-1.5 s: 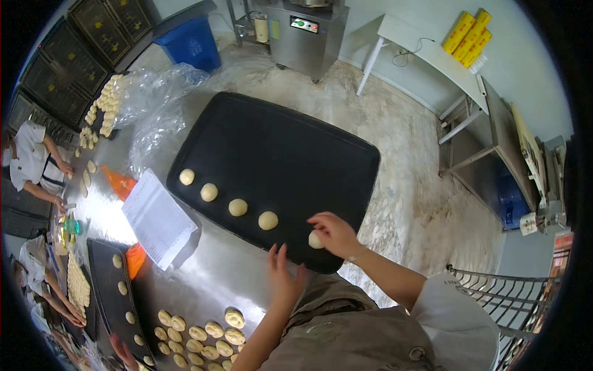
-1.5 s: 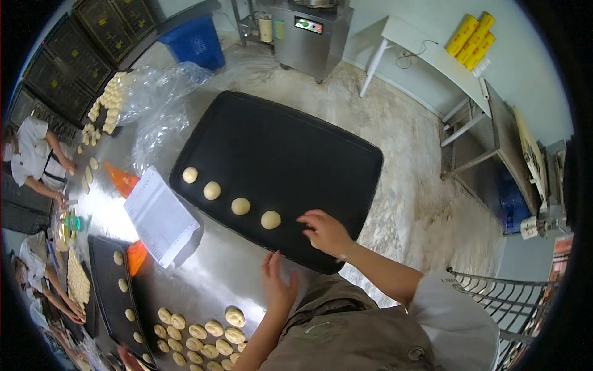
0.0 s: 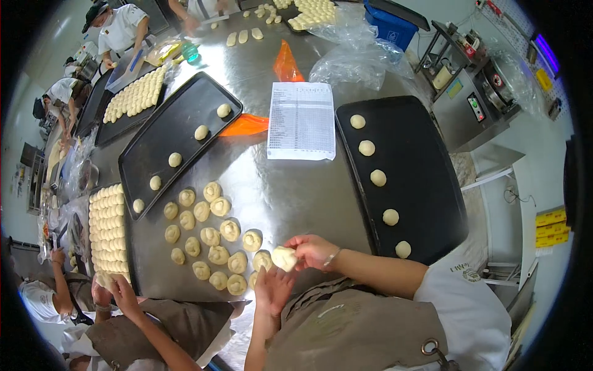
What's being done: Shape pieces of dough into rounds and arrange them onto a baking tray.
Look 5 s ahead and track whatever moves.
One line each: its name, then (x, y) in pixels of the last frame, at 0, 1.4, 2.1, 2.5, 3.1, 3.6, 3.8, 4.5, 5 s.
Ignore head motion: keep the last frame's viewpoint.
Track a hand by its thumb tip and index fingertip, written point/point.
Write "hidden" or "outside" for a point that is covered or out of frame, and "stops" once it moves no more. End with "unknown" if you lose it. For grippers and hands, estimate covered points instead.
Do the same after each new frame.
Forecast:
pale dough piece: (284, 259) (305, 258) (302, 262) (305, 261) (368, 217) (382, 116) stops
pale dough piece: (220, 207) (220, 207) (220, 207) (220, 207) (220, 207) (220, 208) (220, 209) (221, 211) (235, 235)
left hand: (264, 265)/(279, 257) (295, 269)/(294, 252) (301, 276)/(298, 270) (298, 267)/(296, 264) (362, 229)/(362, 208) (377, 127)/(377, 109) (378, 125)/(374, 103) (250, 288)/(245, 281) (223, 242)/(240, 228)
right hand: (293, 253)/(281, 247) (313, 261)/(316, 252) (309, 263)/(307, 257) (312, 270)/(308, 264) (367, 212)/(360, 211) (429, 234)/(424, 231) (423, 227)/(421, 222) (231, 209)/(231, 204) (270, 241)/(258, 231)

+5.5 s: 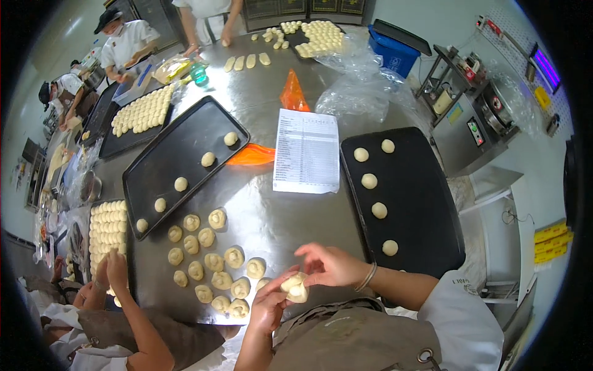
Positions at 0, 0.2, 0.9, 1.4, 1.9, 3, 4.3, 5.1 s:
pale dough piece: (295, 288) (300, 276) (314, 277) (315, 271) (316, 284) (393, 181) (401, 171) (401, 171)
pale dough piece: (233, 257) (233, 257) (233, 257) (233, 257) (233, 257) hidden (230, 259) (304, 260)
left hand: (285, 294)/(293, 273) (287, 291)/(293, 269) (300, 288)/(303, 278) (302, 294)/(303, 287) (303, 290)/(300, 289) (383, 191)/(384, 177) (233, 313)/(231, 307) (281, 274)/(283, 258)
right hand: (306, 281)/(308, 277) (310, 269)/(307, 261) (318, 280)/(315, 270) (314, 279)/(311, 270) (317, 294)/(315, 290) (418, 241)/(418, 231) (235, 261)/(234, 258) (314, 272)/(306, 263)

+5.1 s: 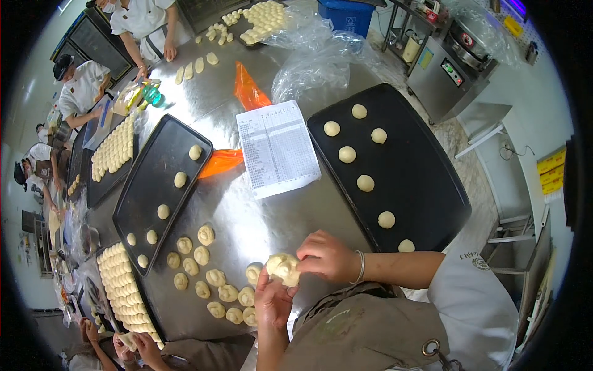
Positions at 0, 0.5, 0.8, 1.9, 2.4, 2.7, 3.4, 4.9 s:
pale dough piece: (283, 269) (289, 266) (289, 268) (293, 279) (292, 277) (289, 277) (307, 291) (402, 163)
left hand: (274, 280)/(273, 262) (285, 281)/(283, 261) (261, 280)/(283, 262) (293, 296)/(291, 282) (295, 290)/(292, 288) (289, 293)/(286, 287) (323, 302)/(299, 273) (299, 299)/(287, 287)
right hand: (305, 271)/(294, 265) (304, 252)/(296, 247) (309, 273)/(299, 266) (305, 282)/(295, 275) (301, 287)/(296, 279) (299, 288)/(295, 284) (322, 290)/(323, 284) (304, 259)/(299, 254)

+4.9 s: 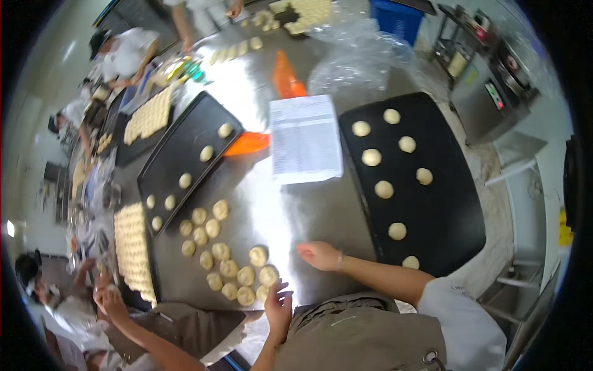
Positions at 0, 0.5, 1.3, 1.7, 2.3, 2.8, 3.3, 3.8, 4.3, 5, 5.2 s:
pale dough piece: (258, 256) (239, 270) (290, 290) (280, 276) (286, 284) (283, 279) (275, 285) (287, 280) (367, 278) (427, 212) (430, 211)
left hand: (291, 292)/(282, 279) (241, 298)/(251, 288) (285, 296)/(288, 274) (266, 284)/(280, 259) (282, 285)/(283, 279) (287, 286)/(284, 278) (286, 291)/(283, 290) (289, 299)/(291, 283) (363, 294)/(360, 263) (420, 221)/(426, 202) (406, 223)/(411, 195)
right hand: (304, 254)/(301, 249) (251, 267)/(246, 259) (303, 283)/(306, 274) (295, 278)/(289, 267) (293, 290)/(294, 281) (293, 285)/(288, 275) (286, 293)/(285, 286) (296, 284)/(298, 281) (372, 278)/(376, 274) (449, 277)/(452, 266) (431, 272)/(431, 264)

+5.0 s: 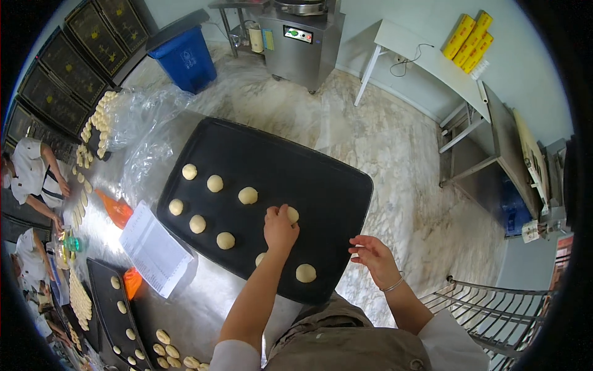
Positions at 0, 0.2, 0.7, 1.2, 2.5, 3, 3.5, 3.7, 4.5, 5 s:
pale dough piece: (225, 353) (225, 353) (225, 353) (225, 363) (210, 359) (213, 367) (210, 367) (212, 366) (214, 365) (276, 307)
left hand: (296, 223)/(286, 204) (279, 240)/(259, 218) (260, 370)/(252, 368) outside/(226, 358) outside/(208, 354) (224, 365)/(212, 364) outside/(212, 369) (223, 370)/(214, 369) outside/(194, 370) (283, 313)/(272, 301)
right hand: (360, 251)/(358, 237) (335, 263)/(331, 254) (243, 334)/(236, 329) (225, 358)/(219, 357) (216, 355)/(207, 350) (216, 368)/(209, 364) (213, 366)/(209, 362) (222, 369)/(210, 369) (225, 362)/(227, 359) (285, 298)/(280, 290)

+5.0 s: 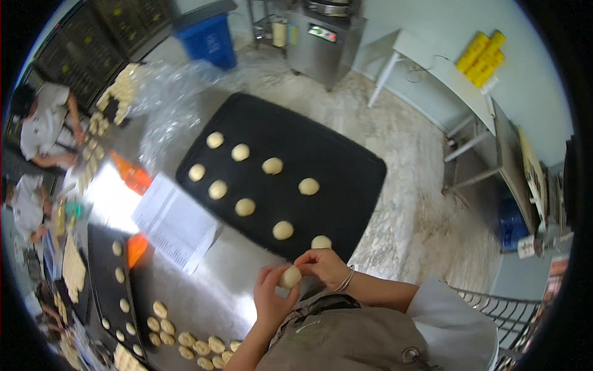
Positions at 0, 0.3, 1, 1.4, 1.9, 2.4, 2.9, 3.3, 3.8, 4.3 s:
pale dough piece: (290, 276) (348, 208) stops
pale dough piece: (241, 343) (241, 343) (241, 343) (240, 345) (218, 352) (221, 351) (210, 350) (203, 351) (216, 356) (207, 350)
left hand: (297, 282)/(288, 268) (349, 219)/(347, 201) (260, 339)/(254, 334) (268, 367)/(266, 362) (220, 353)/(220, 338) (240, 349)/(228, 344) (241, 349)/(218, 340) (232, 343)/(222, 343) (253, 357)/(234, 348) (228, 348)/(226, 349)
right hand: (299, 270)/(293, 262) (398, 232)/(401, 217) (267, 301)/(264, 298) (248, 342)/(246, 340) (239, 333)/(225, 334) (239, 334)/(233, 329) (233, 338)/(224, 331) (227, 345)/(220, 340) (235, 348)/(232, 344) (231, 350)/(226, 345)

